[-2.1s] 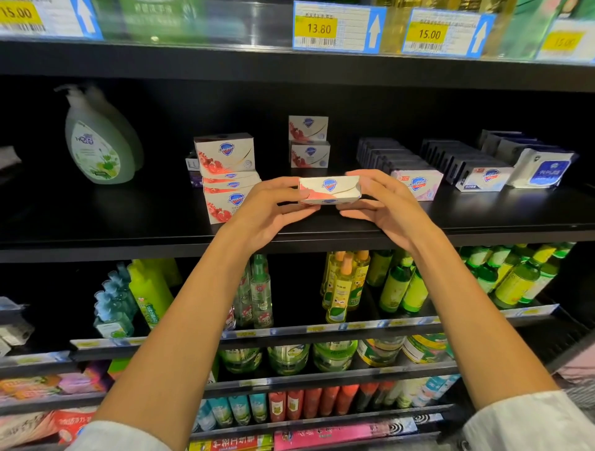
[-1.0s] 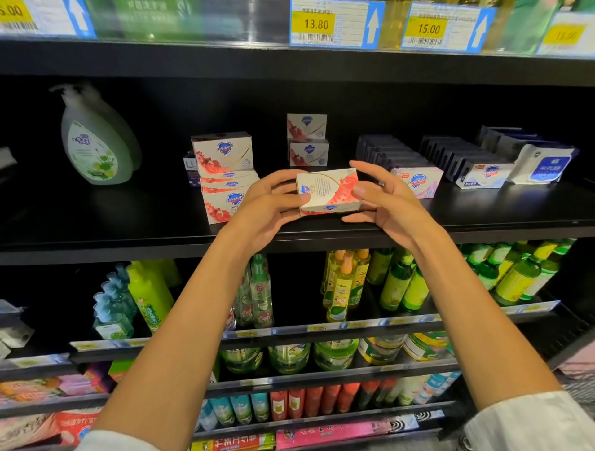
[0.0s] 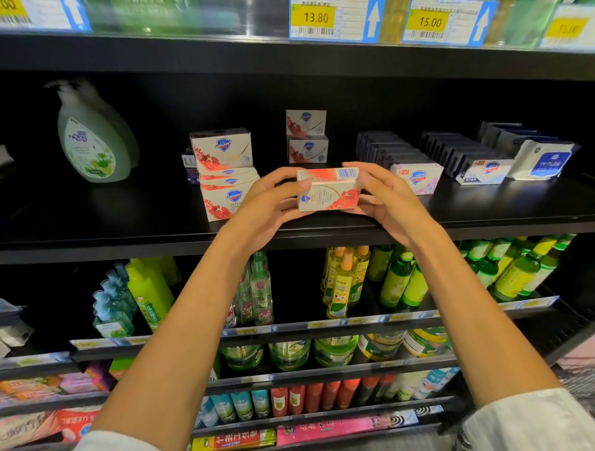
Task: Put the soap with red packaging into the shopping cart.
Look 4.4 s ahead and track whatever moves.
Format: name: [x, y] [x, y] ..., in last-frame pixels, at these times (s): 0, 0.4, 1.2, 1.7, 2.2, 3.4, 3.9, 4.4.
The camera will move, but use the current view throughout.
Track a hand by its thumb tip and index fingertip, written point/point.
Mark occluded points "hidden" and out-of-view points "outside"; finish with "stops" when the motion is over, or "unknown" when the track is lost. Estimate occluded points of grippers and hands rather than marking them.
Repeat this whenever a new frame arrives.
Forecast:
white and red soap box: [328, 189] [330, 188] [327, 191] [328, 190] [324, 184] [229, 157] stops
left hand: [308, 186]/[310, 181] [310, 192]/[311, 179] [307, 193]/[305, 173] [310, 202]/[306, 168] [309, 192]/[299, 170] [218, 168]/[199, 138] [277, 214]/[276, 197] [305, 240]/[304, 212]
right hand: [357, 177]/[345, 169] [353, 184]/[339, 182] [354, 182]/[346, 169] [350, 195]/[343, 176] [350, 206]/[346, 168] [328, 235]/[319, 212] [331, 170]/[329, 159] [310, 131]/[328, 123]

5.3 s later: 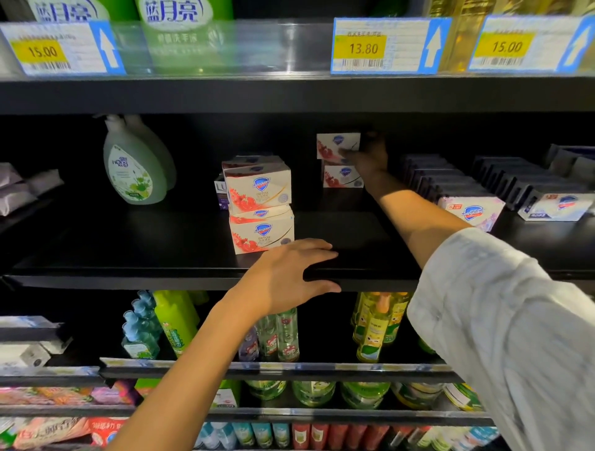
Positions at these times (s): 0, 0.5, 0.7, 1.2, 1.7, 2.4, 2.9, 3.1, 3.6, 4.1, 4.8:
white and red soap box: [337, 147] [343, 144] [347, 140] [369, 177] [388, 220] [382, 241] [380, 239] [383, 237] [385, 242] [379, 243] [374, 245]
left hand: [340, 283]/[338, 247] [339, 284]/[338, 250] [339, 283]/[337, 250] [341, 283]/[338, 248] [340, 254]/[326, 213] [345, 206]/[349, 206] [344, 213]/[346, 207] [349, 217]/[347, 205] [346, 218]/[349, 210] [347, 235]/[344, 201] [344, 228]/[342, 207]
right hand: [338, 152]/[361, 138] [342, 150]/[360, 142] [347, 148]/[367, 140] [375, 180]/[387, 171] [387, 212]/[397, 196] [379, 227]/[390, 202] [397, 198]/[384, 201] [392, 208]/[384, 204] [390, 216]/[387, 200] [389, 213]/[384, 200] [393, 206]/[387, 192]

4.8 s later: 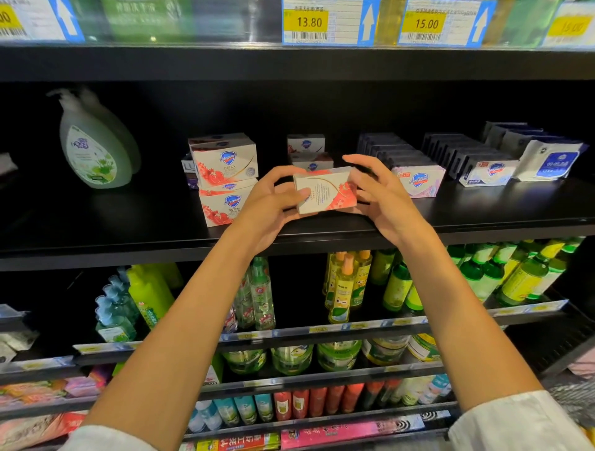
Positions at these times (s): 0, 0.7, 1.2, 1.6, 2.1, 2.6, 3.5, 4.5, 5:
white and red soap box: [325, 191] [327, 185] [324, 189] [323, 191] [324, 186] [323, 174] [231, 171] [225, 172] [225, 172]
left hand: [308, 196]/[305, 177] [311, 184]/[310, 175] [312, 198]/[309, 175] [314, 198]/[309, 174] [312, 196]/[302, 170] [287, 223]/[278, 207] [276, 248]/[273, 232] [312, 238]/[299, 212] [315, 236]/[299, 212]
right hand: [349, 173]/[344, 162] [346, 182]/[342, 175] [351, 168]/[339, 171] [344, 186]/[342, 175] [339, 190]/[341, 169] [338, 180]/[340, 158] [241, 171]/[251, 143] [314, 177]/[315, 157] [319, 171]/[321, 165]

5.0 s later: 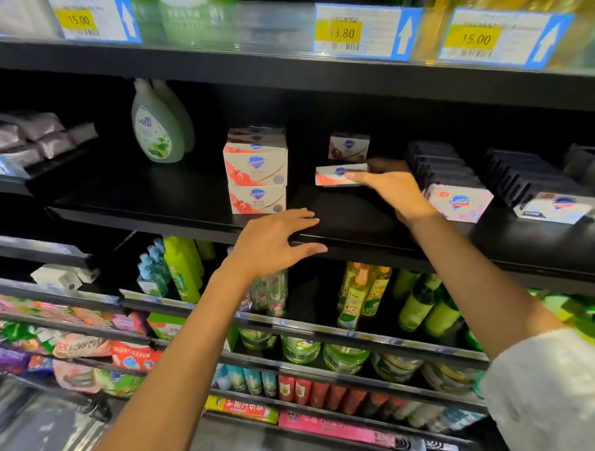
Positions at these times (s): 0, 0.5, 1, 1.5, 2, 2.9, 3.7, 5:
white and red soap box: [341, 175] [366, 189] [358, 188] [356, 185] [358, 194] stops
left hand: [326, 242]/[319, 215] [342, 205]/[329, 165] [340, 188]/[340, 173] [340, 183]/[342, 182] [342, 201]/[341, 174] [341, 203]/[340, 179] [338, 188]/[341, 182] [339, 198]/[339, 179]
right hand: [348, 177]/[354, 169] [386, 170]/[377, 178] [388, 172]/[378, 175] [379, 186]/[376, 173] [379, 187]/[378, 175] [371, 191]/[376, 173] [375, 176]/[365, 177] [377, 179]/[372, 177]

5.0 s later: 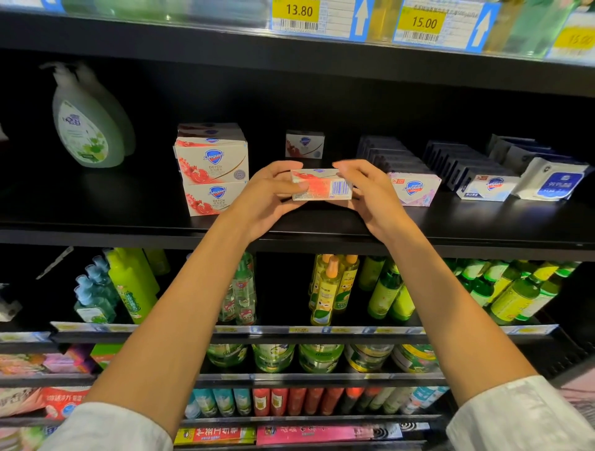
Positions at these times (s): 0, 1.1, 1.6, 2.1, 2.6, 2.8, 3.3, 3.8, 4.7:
white and red soap box: [322, 184] [329, 181] [304, 188] [273, 171] [267, 166] stops
white and red soap box: [305, 145] [305, 145] [305, 145] [305, 145] [304, 144] [305, 144] [300, 146] [329, 144] [324, 184]
left hand: [305, 190]/[302, 172] [311, 195]/[291, 161] [294, 243]/[289, 216] [295, 242]/[289, 216] [320, 247]/[315, 205] [319, 245]/[313, 207] [319, 244]/[314, 208] [319, 247]/[314, 206] [304, 162]/[306, 171]
right hand: [340, 169]/[334, 168] [333, 187]/[335, 167] [312, 196]/[315, 172] [280, 181]/[281, 156] [308, 150]/[320, 130] [304, 154]/[322, 134] [306, 153]/[316, 141] [334, 141]/[349, 135] [336, 182]/[339, 173]

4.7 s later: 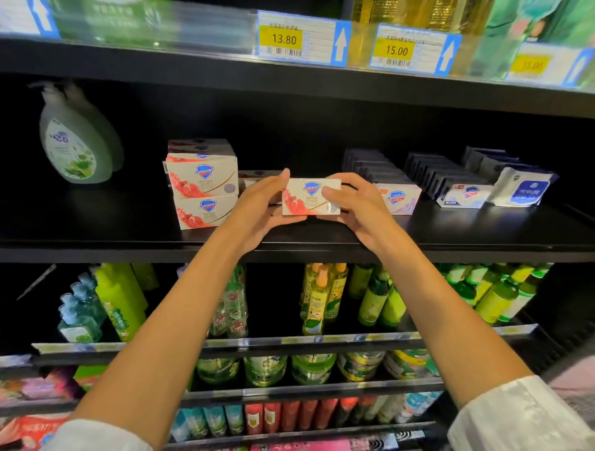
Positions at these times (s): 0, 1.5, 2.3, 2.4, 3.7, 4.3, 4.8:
left hand: [292, 175]/[294, 183] [291, 178]/[290, 184] [294, 194]/[291, 182] [296, 194]/[292, 182] [293, 190]/[295, 192] [293, 183]/[295, 183] [292, 189]/[291, 184]

